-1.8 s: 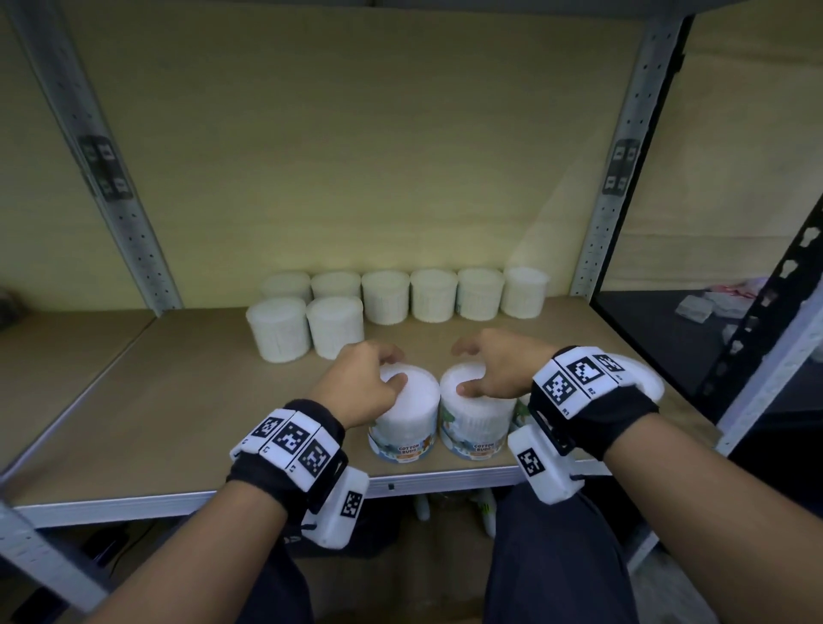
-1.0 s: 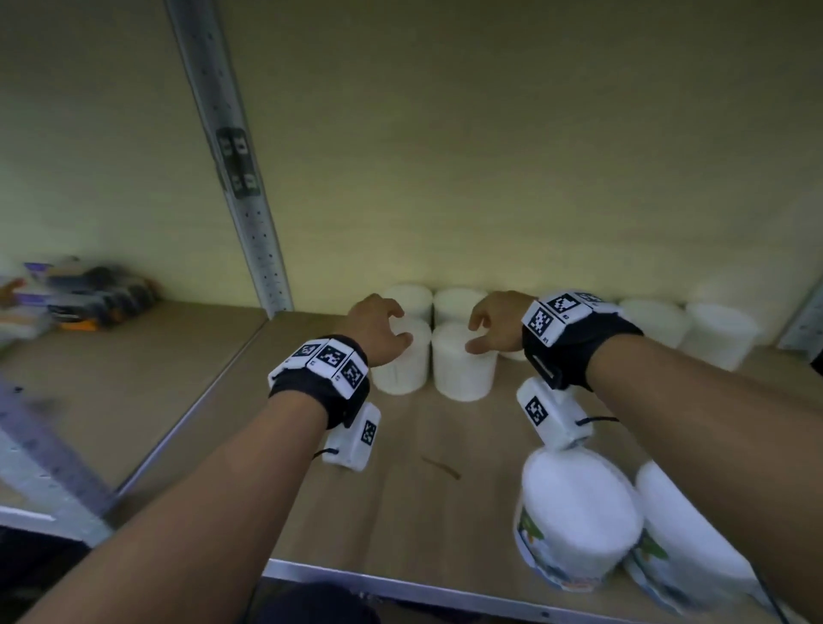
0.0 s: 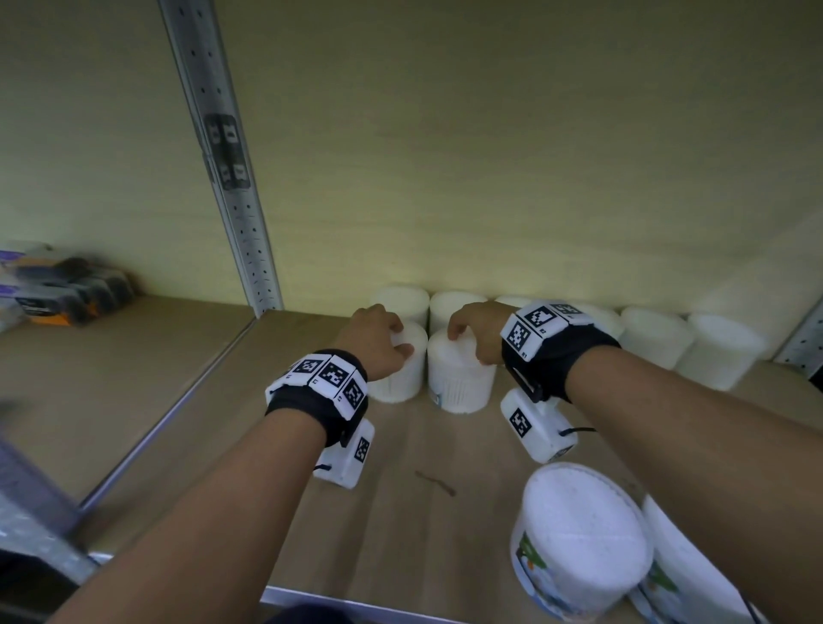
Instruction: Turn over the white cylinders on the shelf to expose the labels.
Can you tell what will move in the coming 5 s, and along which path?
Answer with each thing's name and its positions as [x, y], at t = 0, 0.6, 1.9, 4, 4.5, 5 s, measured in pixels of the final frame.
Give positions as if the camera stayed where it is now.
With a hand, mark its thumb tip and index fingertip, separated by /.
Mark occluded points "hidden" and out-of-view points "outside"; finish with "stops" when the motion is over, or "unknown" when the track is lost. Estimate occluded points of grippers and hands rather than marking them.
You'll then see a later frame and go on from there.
left hand: [410, 343]/[398, 325] [410, 342]/[399, 324] [410, 343]/[399, 326] [388, 350]/[412, 333] [418, 342]/[394, 322] [399, 349]/[412, 324]
right hand: [484, 348]/[452, 327] [438, 358]/[463, 330] [442, 357]/[466, 324] unknown

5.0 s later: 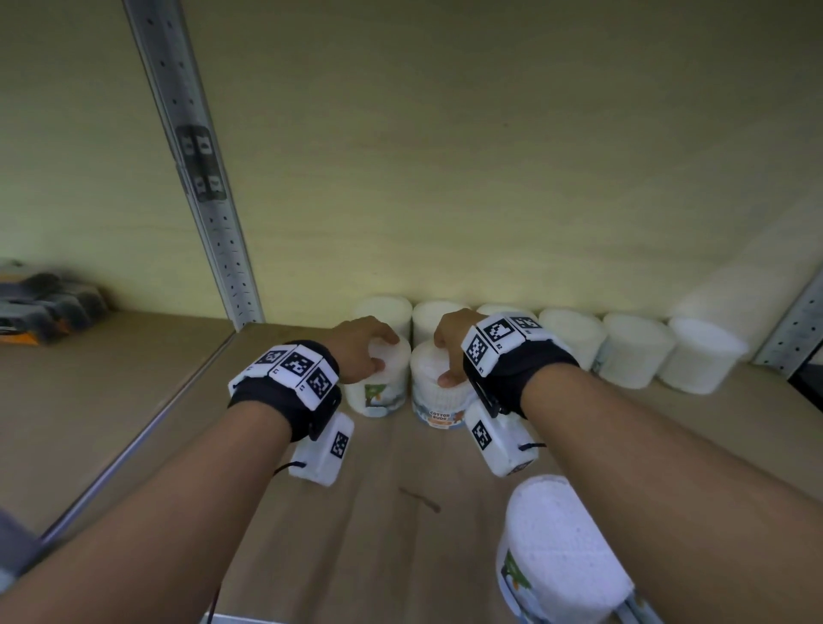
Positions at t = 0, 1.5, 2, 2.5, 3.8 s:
white cylindrical tub with label: [378, 378] [378, 380] [365, 410] [320, 505] [337, 582]
white cylindrical tub with label: [440, 386] [440, 387] [429, 440] [412, 515] [450, 561]
left hand: [381, 361]/[394, 335] [379, 360]/[387, 334] [370, 389]/[381, 360] [327, 479]/[344, 434] [496, 386]/[494, 347]

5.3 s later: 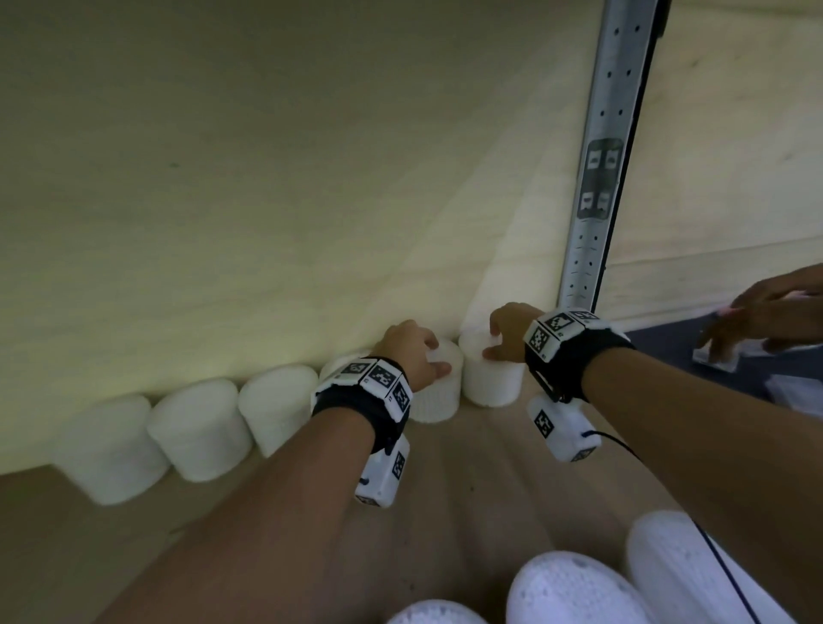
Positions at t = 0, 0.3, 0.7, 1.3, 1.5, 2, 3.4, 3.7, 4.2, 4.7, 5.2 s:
left hand: [449, 364]/[431, 343] [449, 364]/[431, 344] [449, 362]/[432, 343] [449, 363]/[432, 344] [448, 363]/[433, 343] [448, 362]/[432, 345] [448, 363]/[432, 346] [448, 365]/[434, 347] [413, 365]/[444, 341] [452, 355]/[427, 340] [411, 372]/[446, 350]
right hand: [479, 347]/[498, 329] [505, 345]/[488, 329] [475, 351]/[498, 328] [501, 350]/[485, 329] [506, 347]/[479, 333] [470, 351]/[494, 329] [486, 355]/[481, 331] stops

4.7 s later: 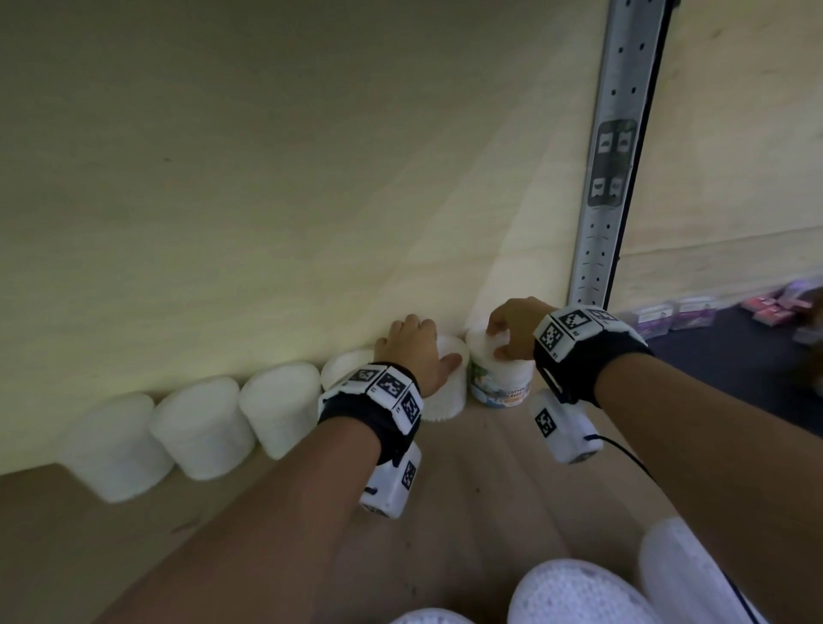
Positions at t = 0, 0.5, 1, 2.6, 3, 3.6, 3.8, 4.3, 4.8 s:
white cylindrical tub with label: [442, 382] [439, 382] [445, 382] [449, 406] [469, 441] [514, 518] [518, 516] [510, 527] [510, 527]
white cylindrical tub with label: [500, 369] [500, 370] [499, 369] [513, 389] [543, 423] [602, 492] [600, 485] [595, 478] hidden
left hand: [457, 351]/[432, 336] [415, 368]/[450, 346] [455, 347]/[423, 338] [453, 388]/[441, 362] unknown
right hand: [494, 349]/[489, 326] [493, 351]/[490, 327] [493, 351]/[491, 328] [506, 370]/[501, 347] unknown

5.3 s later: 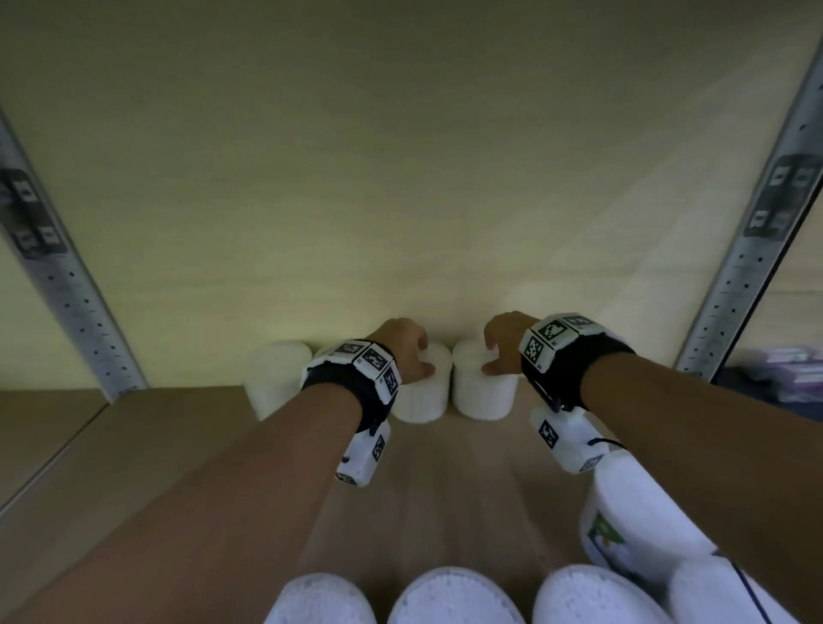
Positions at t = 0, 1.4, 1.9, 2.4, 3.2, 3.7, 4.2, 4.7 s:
left hand: [435, 362]/[420, 339] [432, 364]/[421, 342] [433, 363]/[422, 341] [432, 364]/[421, 342] [406, 367]/[437, 349] [444, 361]/[422, 347] [421, 354]/[433, 339] [447, 364]/[425, 345]
right hand: [476, 368]/[496, 351] [470, 364]/[493, 352] [482, 348]/[487, 332] [483, 367]/[487, 340] [496, 365]/[470, 338] [489, 366]/[473, 344] [493, 361]/[473, 336] [494, 360]/[475, 342]

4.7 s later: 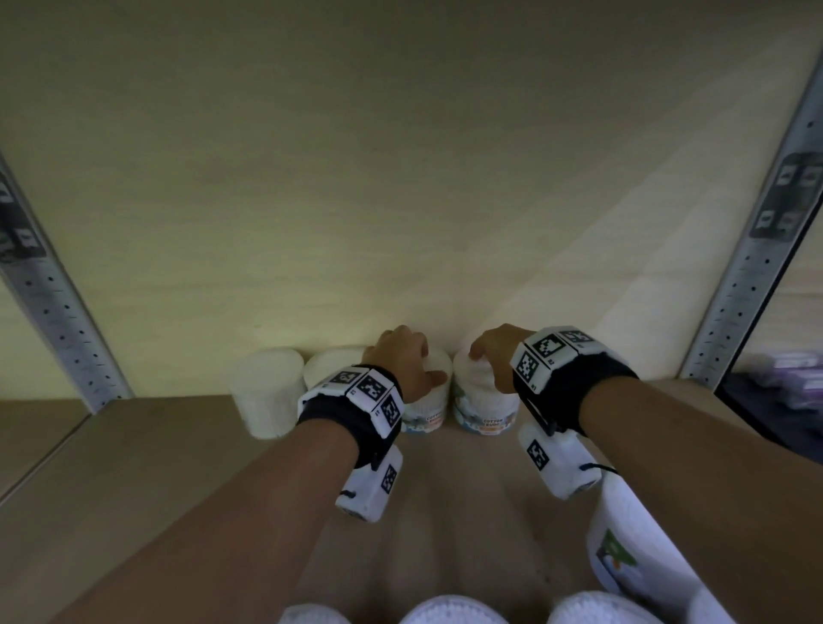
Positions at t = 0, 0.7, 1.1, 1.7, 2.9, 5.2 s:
white cylindrical tub with label: [331, 365] [331, 365] [331, 365] [331, 365] [331, 365] [318, 401]
white cylindrical tub with label: [423, 394] [420, 397] [425, 423] [436, 518] [433, 544] [433, 544]
white cylindrical tub with label: [486, 394] [487, 396] [497, 425] [535, 531] [533, 538] [533, 538]
left hand: [445, 371]/[422, 352] [429, 381]/[435, 358] [435, 413]/[442, 383] [445, 520]/[457, 465] [328, 428]/[332, 386] [283, 380]/[280, 357]
right hand: [494, 367]/[474, 348] [498, 374]/[472, 346] [513, 403]/[487, 385] [531, 499]/[527, 466] [461, 421]/[454, 410] [339, 382]/[336, 355]

